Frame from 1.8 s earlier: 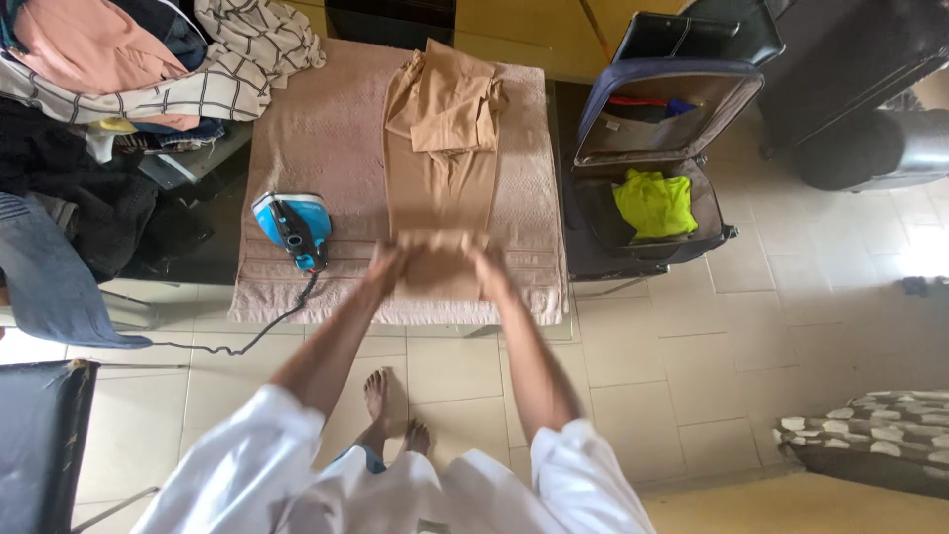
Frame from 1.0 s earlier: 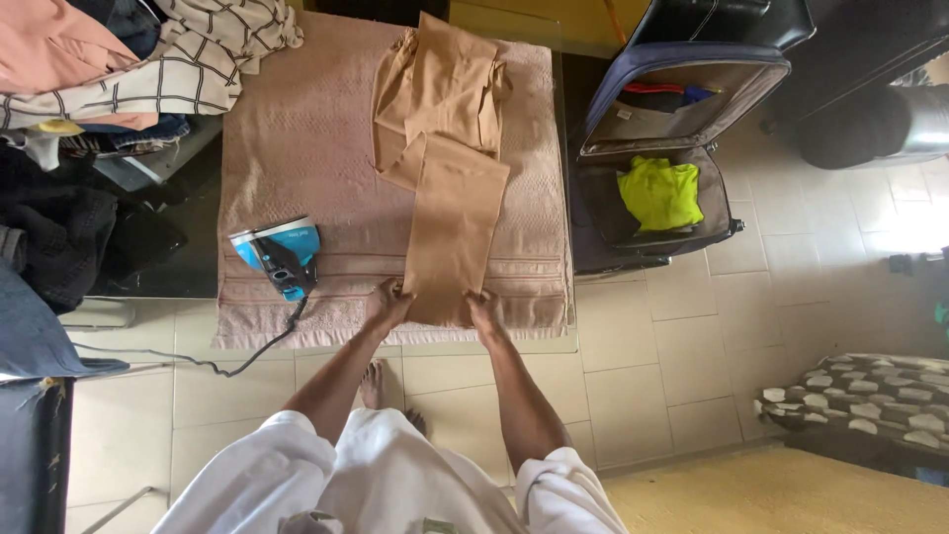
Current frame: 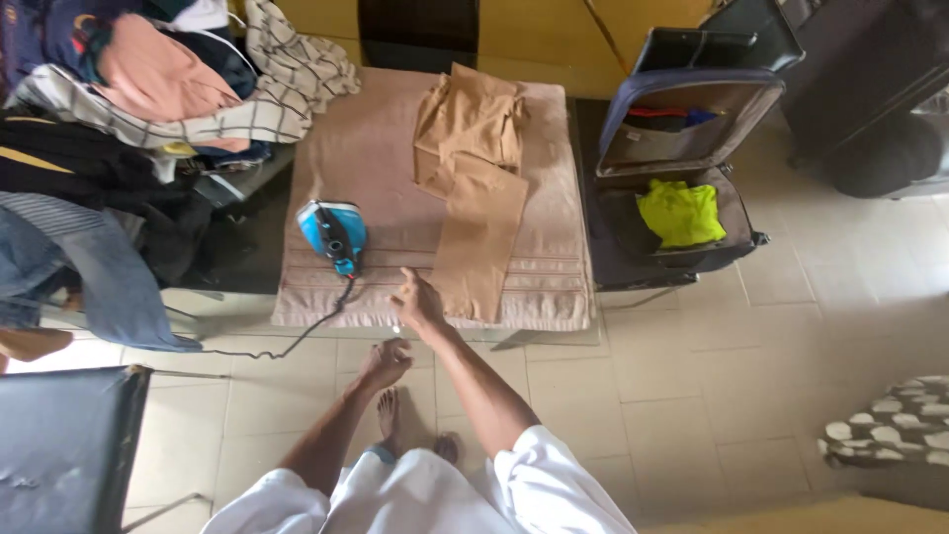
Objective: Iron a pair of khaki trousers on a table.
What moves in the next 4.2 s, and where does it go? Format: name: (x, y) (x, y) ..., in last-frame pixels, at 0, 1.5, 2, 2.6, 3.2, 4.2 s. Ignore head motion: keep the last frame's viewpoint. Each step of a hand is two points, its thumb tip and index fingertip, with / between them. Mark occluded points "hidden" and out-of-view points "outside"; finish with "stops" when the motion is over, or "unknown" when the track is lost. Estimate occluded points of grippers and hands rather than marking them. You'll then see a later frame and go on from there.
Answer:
blue and black steam iron: (335, 234) (460, 253) (479, 293) (507, 292) (467, 253) (459, 284)
left hand: (412, 360)/(408, 346) (415, 284)/(414, 296) (456, 282)/(460, 282) (451, 288)/(458, 285) (426, 310)/(429, 309) (419, 279)/(425, 292)
right hand: (387, 298)/(404, 268) (455, 230)/(462, 251) (477, 282)/(494, 284) (506, 280)/(521, 290) (470, 254)/(477, 237) (456, 285)/(469, 265)

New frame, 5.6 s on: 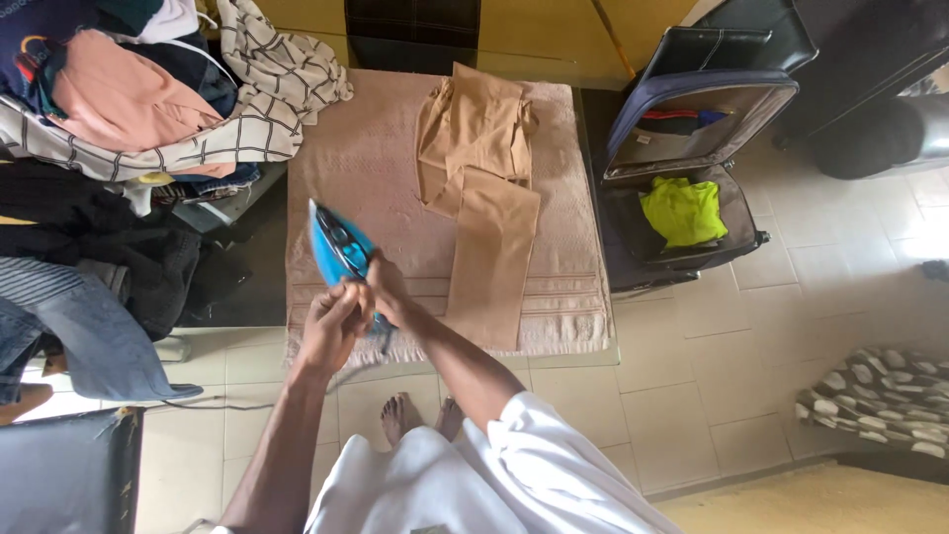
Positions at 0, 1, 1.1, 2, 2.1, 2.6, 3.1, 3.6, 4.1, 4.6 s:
khaki trousers: (486, 193) (489, 192) (486, 191) (476, 247) (475, 249) (472, 213) (472, 213) (468, 218) (452, 215) (477, 212)
left hand: (352, 290)/(360, 302) (463, 321)/(451, 318) (461, 321)/(452, 313) (457, 466)/(443, 445) (456, 472)/(441, 452) (445, 459)/(435, 446) (488, 304)/(485, 298) (458, 168)/(437, 159) (447, 165)/(441, 167) (476, 226)/(473, 227)
right hand: (373, 250)/(356, 266) (512, 325)/(533, 324) (511, 326)/(523, 328) (519, 454)/(521, 459) (519, 458)/(519, 462) (503, 445)/(508, 441) (512, 295)/(513, 292) (493, 171)/(497, 170) (487, 159)/(490, 155) (516, 229)/(525, 231)

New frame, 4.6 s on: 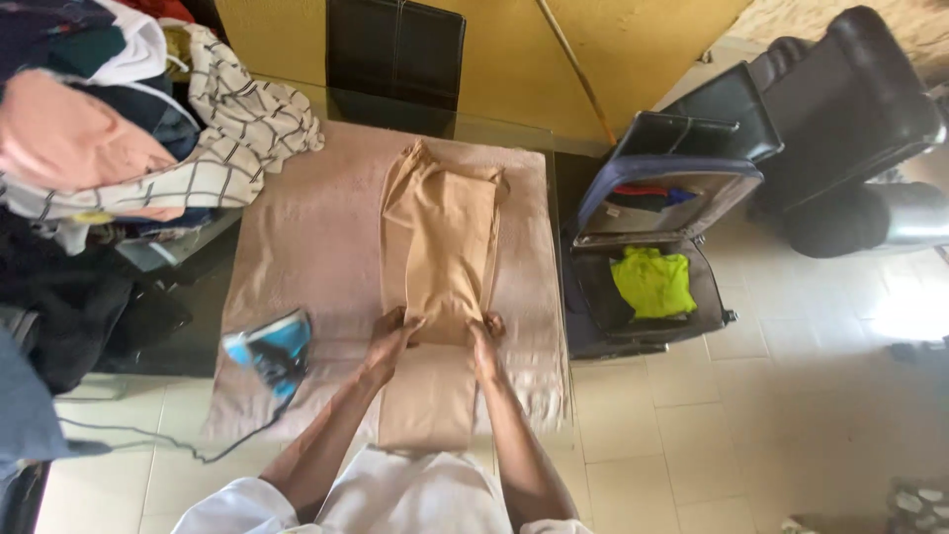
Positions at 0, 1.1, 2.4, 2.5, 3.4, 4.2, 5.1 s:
khaki trousers: (436, 289) (435, 344) (425, 300) stops
blue and black steam iron: hidden hidden (236, 348) (260, 341) (416, 289) (401, 212) (429, 319)
left hand: (423, 317)/(422, 316) outside (308, 512)/(318, 492) (294, 516)/(315, 495) (396, 234)/(391, 230) (384, 197)/(378, 192) (402, 251)/(403, 257)
right hand: (471, 317)/(480, 319) outside (245, 369)/(263, 357) (270, 342)/(279, 348) (419, 272)/(417, 292) (392, 200)/(395, 221) (418, 322)/(431, 336)

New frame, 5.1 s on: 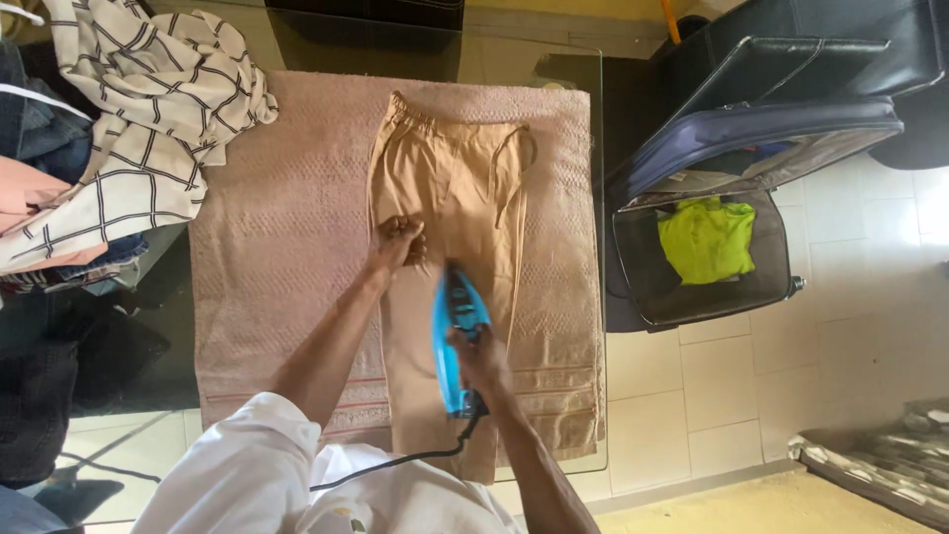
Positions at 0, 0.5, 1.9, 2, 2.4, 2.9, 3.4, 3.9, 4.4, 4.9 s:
blue and black steam iron: (463, 338) (485, 250) (519, 223) (514, 245) (517, 242) (507, 244) (486, 325) (460, 206) (466, 232) (483, 355)
left hand: (419, 223)/(420, 228) (422, 283)/(408, 240) (434, 286)/(406, 240) (433, 288)/(406, 239) (434, 288)/(406, 238) (433, 291)/(407, 241) (418, 303)/(404, 249) (398, 321)/(382, 272) (395, 328)/(382, 274) (394, 369)/(387, 323)
right hand: (448, 331)/(464, 342) (479, 223)/(496, 233) (519, 195)/(542, 193) (511, 223)/(533, 221) (512, 229)/(537, 217) (501, 221)/(525, 219) (476, 316)/(502, 305) (449, 175)/(477, 160) (454, 205)/(485, 174) (477, 335)/(501, 327)

